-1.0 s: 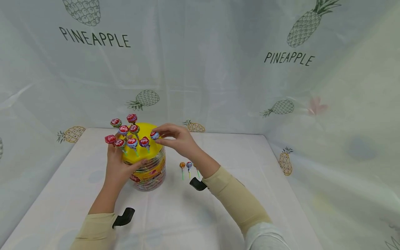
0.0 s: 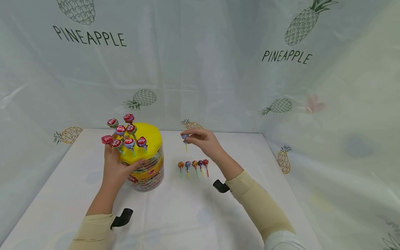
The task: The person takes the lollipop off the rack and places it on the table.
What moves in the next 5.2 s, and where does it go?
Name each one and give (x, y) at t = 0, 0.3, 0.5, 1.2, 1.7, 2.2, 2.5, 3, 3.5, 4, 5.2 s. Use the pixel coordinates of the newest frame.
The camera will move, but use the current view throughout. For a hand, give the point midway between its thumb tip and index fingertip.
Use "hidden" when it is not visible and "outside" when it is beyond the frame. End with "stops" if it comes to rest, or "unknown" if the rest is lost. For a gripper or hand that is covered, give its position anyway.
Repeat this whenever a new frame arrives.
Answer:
blue lollipop with yellow stick: (186, 140) (196, 143) (201, 146) (211, 161) (211, 164) stops
right hand: (184, 138) (196, 141) (201, 144) (210, 161) (210, 163) (211, 164) (210, 165) (210, 164) (210, 164) (210, 165) (174, 134)

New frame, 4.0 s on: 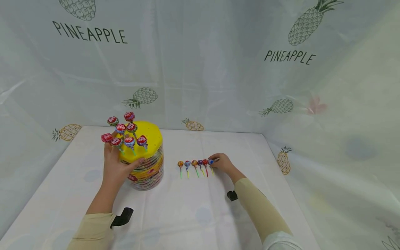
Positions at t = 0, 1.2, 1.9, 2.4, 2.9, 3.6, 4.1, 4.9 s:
lollipop tub with yellow rack lid: (143, 156) (151, 157) stops
green lollipop with red stick: (131, 128) (131, 128) (141, 131) (143, 129) (166, 124) (190, 138) (201, 146) (213, 157)
left hand: (132, 146) (140, 147) stops
right hand: (210, 164) (175, 134) (142, 130) (144, 127) (166, 121) (192, 135) (202, 144) (213, 157)

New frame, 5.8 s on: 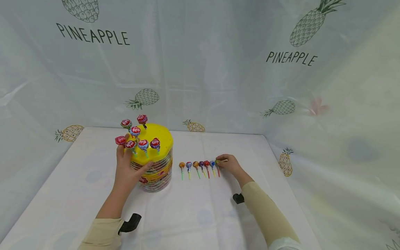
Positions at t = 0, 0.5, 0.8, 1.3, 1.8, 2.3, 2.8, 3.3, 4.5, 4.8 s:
purple lollipop with green stick: (155, 144) (155, 144) (155, 144) (155, 144) (155, 144) (155, 144) (161, 143) (161, 142) (178, 143) (182, 151)
left hand: (142, 151) (142, 151) (143, 152) (142, 156) (140, 162) (140, 162) (141, 163) (129, 170) (138, 146) (141, 143)
right hand: (217, 163) (217, 164) (217, 164) (218, 160) (204, 150) (181, 145) (164, 142) (159, 143) (177, 142) (181, 151)

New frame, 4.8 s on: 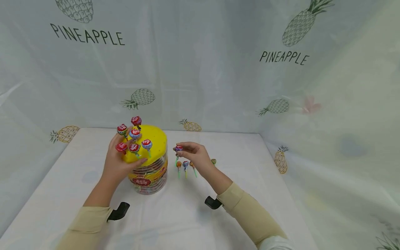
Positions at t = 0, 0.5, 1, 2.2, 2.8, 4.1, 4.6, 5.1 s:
purple lollipop with green stick: (178, 150) (178, 167) (180, 176) (178, 181) stops
right hand: (177, 150) (177, 166) (178, 175) (177, 183) (177, 183) (155, 127) (139, 121) (137, 117)

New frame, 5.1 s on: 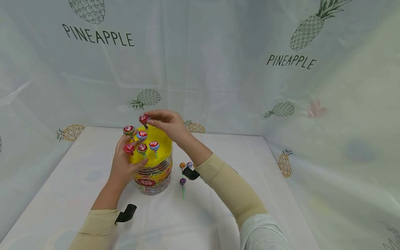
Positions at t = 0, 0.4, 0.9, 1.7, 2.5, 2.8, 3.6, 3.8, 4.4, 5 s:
dark red lollipop with yellow stick: (144, 120) (160, 116) (178, 132) (191, 165) (191, 180) (191, 182) stops
left hand: (140, 146) (140, 146) (138, 151) (146, 160) (145, 164) (143, 164) (146, 156) stops
right hand: (146, 118) (162, 114) (177, 131) (189, 164) (189, 181) (189, 183) (188, 183) (189, 183) (189, 181) (186, 150)

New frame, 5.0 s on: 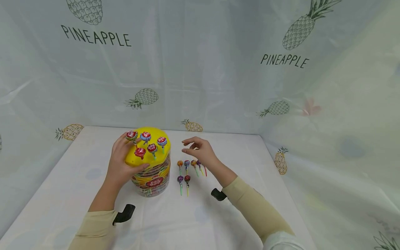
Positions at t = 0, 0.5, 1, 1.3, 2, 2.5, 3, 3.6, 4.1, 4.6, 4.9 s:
blue and pink lollipop with green stick: (162, 142) (162, 142) (162, 142) (162, 141) (175, 145) (184, 161) (191, 170) (195, 176) (195, 179) stops
right hand: (182, 148) (171, 140) (161, 143) (161, 142) (175, 144) (183, 160) (190, 169) (195, 173) (195, 179) stops

